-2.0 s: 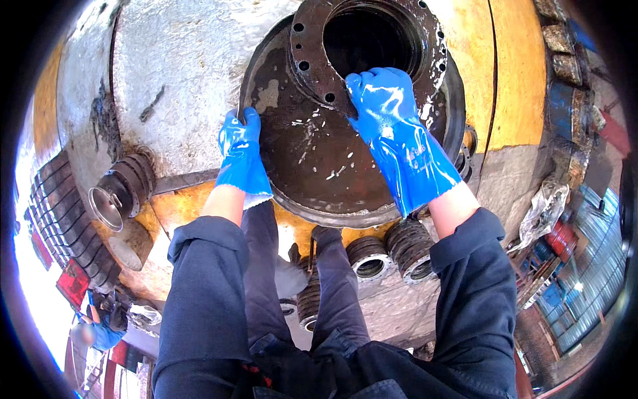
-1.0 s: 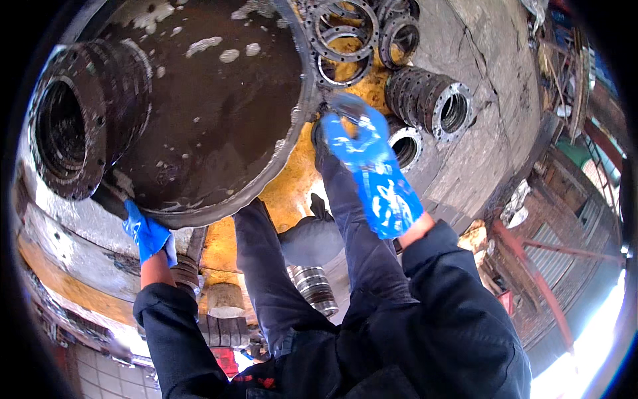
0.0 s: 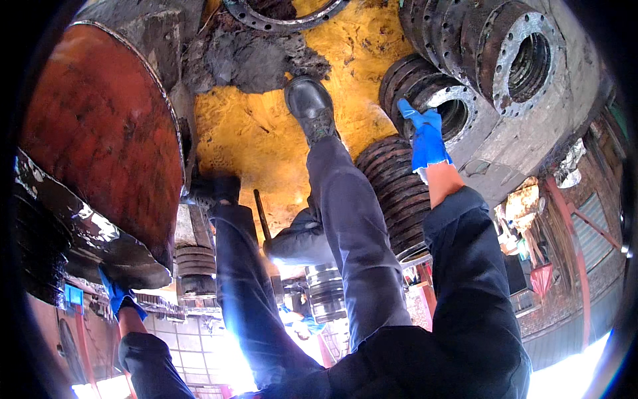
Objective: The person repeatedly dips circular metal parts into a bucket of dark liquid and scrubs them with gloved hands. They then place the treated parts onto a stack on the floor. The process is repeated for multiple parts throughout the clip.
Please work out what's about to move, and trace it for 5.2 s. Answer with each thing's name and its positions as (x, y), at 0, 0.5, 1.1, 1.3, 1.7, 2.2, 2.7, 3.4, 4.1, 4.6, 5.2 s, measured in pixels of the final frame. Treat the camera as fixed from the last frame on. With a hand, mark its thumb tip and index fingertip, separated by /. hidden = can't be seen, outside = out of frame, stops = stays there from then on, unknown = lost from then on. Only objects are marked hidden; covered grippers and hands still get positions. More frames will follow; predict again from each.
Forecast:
metal ring with bolt holes: (447, 116) (459, 173) (85, 160) (48, 144) (85, 162) (110, 137) (97, 154) (152, 76) (120, 122) (102, 109) (119, 102)
left hand: (103, 267)/(106, 259) (107, 263)/(113, 251) (113, 239)/(124, 230) (109, 239)/(121, 231) (108, 236)/(121, 229) (108, 241)/(120, 234) (107, 246)/(119, 239) (106, 243)/(119, 236) (105, 242)/(118, 235) (105, 244)/(117, 236) (118, 231)/(128, 225)
right hand: (403, 103)/(412, 89) (457, 202)/(457, 194) (180, 352)/(177, 309) (66, 228)/(74, 190) (97, 212)/(97, 180) (62, 156)/(81, 122) (44, 162)/(60, 158) (156, 94)/(162, 78) (149, 208)/(142, 177) (112, 207)/(99, 147) (141, 196)/(127, 160)

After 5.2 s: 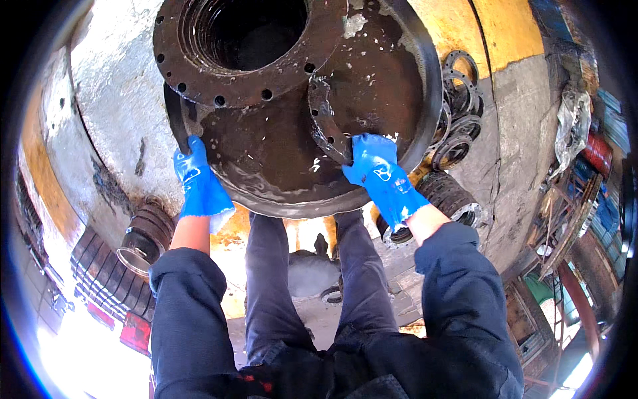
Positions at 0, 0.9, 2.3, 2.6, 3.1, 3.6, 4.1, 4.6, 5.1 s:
metal ring with bolt holes: (349, 115) (368, 34) (372, 17) (372, 17) (372, 17) (372, 17) (372, 17) (372, 17) (351, 58)
left hand: (194, 137)/(195, 144) (188, 142)/(189, 147) (187, 142)/(188, 148) (187, 136)/(186, 145) (169, 143)/(168, 135) (164, 136)/(165, 139) (167, 138)/(167, 141) (179, 132)/(184, 136) (196, 135)/(198, 141)
right hand: (348, 167)/(357, 150) (363, 18)/(376, 13) (418, 25)/(422, 25) (378, 94)/(372, 92) (406, 236)/(404, 235) (393, 219)/(390, 220) (394, 217)/(392, 216) (415, 197)/(416, 192) (371, 59)/(364, 37)

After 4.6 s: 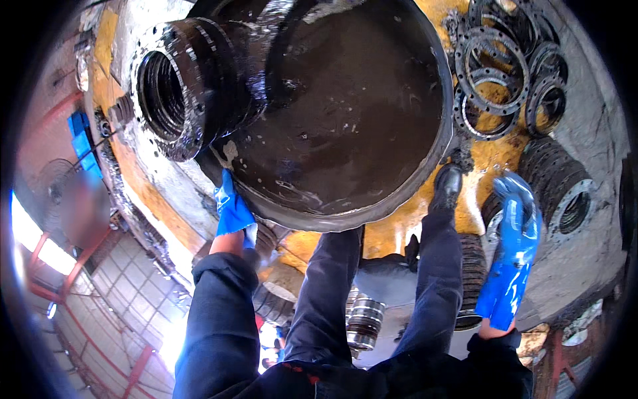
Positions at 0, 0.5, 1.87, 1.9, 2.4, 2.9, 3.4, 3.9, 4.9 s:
metal ring with bolt holes: (244, 30) (282, 47) outside outside outside (217, 10) (198, 31) stops
left hand: (225, 168)/(239, 168) (251, 164)/(258, 166) (248, 169)/(256, 173) (246, 170)/(254, 174) (252, 168)/(259, 174) (252, 168)/(260, 173) (229, 169)/(244, 166) (219, 174)/(221, 168) (206, 176)/(204, 175)
right hand: (509, 179)/(511, 171) (308, 33)/(288, 19) outside outside outside outside (478, 130)/(468, 117) (502, 214)/(505, 217) (503, 200)/(504, 198)

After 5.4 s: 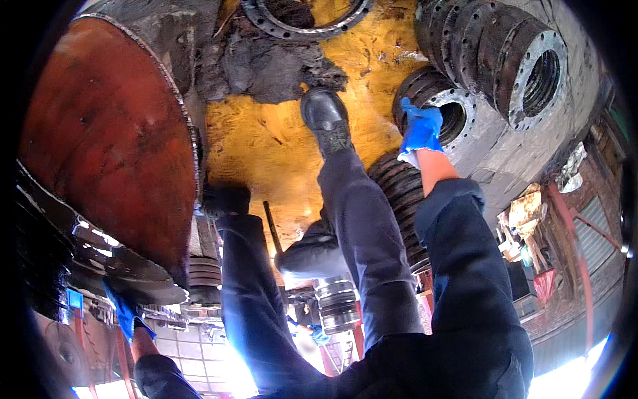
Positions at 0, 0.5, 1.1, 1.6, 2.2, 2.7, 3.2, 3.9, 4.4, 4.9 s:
metal ring with bolt holes: (446, 120) (444, 118) (462, 155) (379, 374) (74, 309) (63, 263) (118, 167) (156, 119) (106, 181) (99, 136)
left hand: (114, 281)/(105, 275) (112, 273)/(108, 266) (118, 278)/(118, 269) (111, 251)/(122, 241) (111, 234)/(117, 232) (111, 237)/(116, 235) (111, 246)/(124, 240) (117, 245)/(129, 239) (114, 248)/(127, 243) (115, 250)/(127, 244)
right hand: (399, 113)/(416, 95) (401, 99)/(415, 109) (459, 176)/(457, 165) outside (149, 310)/(148, 290) (110, 266)/(113, 251) (147, 218)/(150, 166) (187, 138)/(197, 119) (137, 232)/(139, 186) (158, 169)/(99, 133)

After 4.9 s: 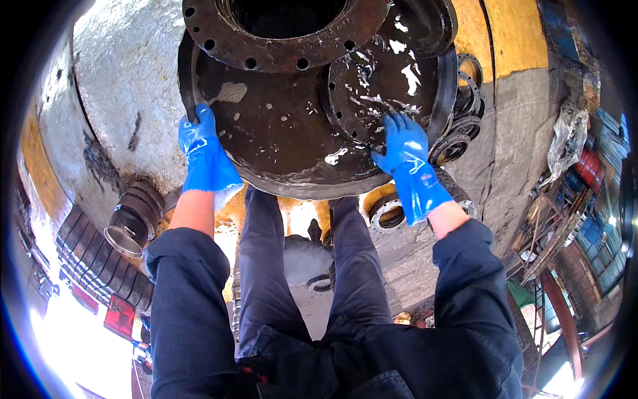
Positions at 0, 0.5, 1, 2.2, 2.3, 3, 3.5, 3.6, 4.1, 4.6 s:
metal ring with bolt holes: (364, 98) (360, 102) (358, 99) (427, 45) stops
metal ring with bolt holes: (390, 215) (390, 215) (390, 215) (390, 215) (390, 215) (390, 215) (393, 217) (392, 218) (394, 227) (418, 247)
left hand: (202, 104)/(201, 115) (201, 105)/(198, 115) (201, 107)/(200, 115) (198, 110)/(198, 118) (199, 108)/(198, 115) (170, 108)/(170, 103) (152, 104)/(151, 96) (150, 105)/(148, 95) (152, 121)/(146, 106) (190, 100)/(186, 106)
right hand: (377, 148)/(387, 115) (376, 131)/(377, 128) (361, 136)/(365, 128) (441, 49)/(444, 45) (446, 55)/(439, 51) (404, 209)/(406, 206) (380, 196)/(379, 205) (379, 198)/(380, 206) (382, 234)/(383, 231) (415, 276)/(415, 264)

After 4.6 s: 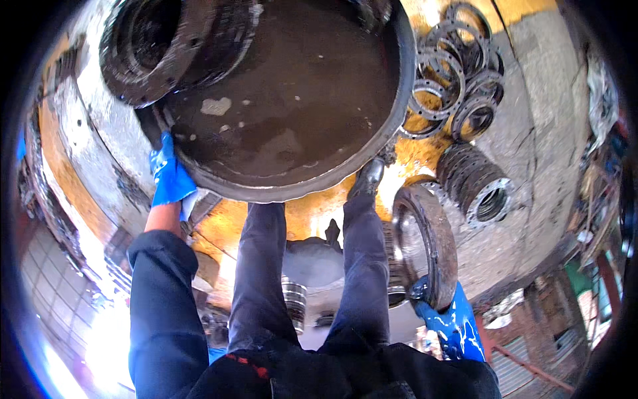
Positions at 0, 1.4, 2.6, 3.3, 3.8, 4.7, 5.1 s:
metal ring with bolt holes: (425, 245) (301, 103) (320, 99) (322, 99) (314, 87) (294, 98) (319, 92)
left hand: (167, 132)/(172, 136) (184, 129)/(187, 137) stops
right hand: (416, 285)/(420, 268) (264, 98)/(287, 97) (348, 151)/(343, 108) (332, 150)/(335, 127) (322, 119)/(334, 88) (256, 111)/(278, 104) (300, 145)/(331, 108)

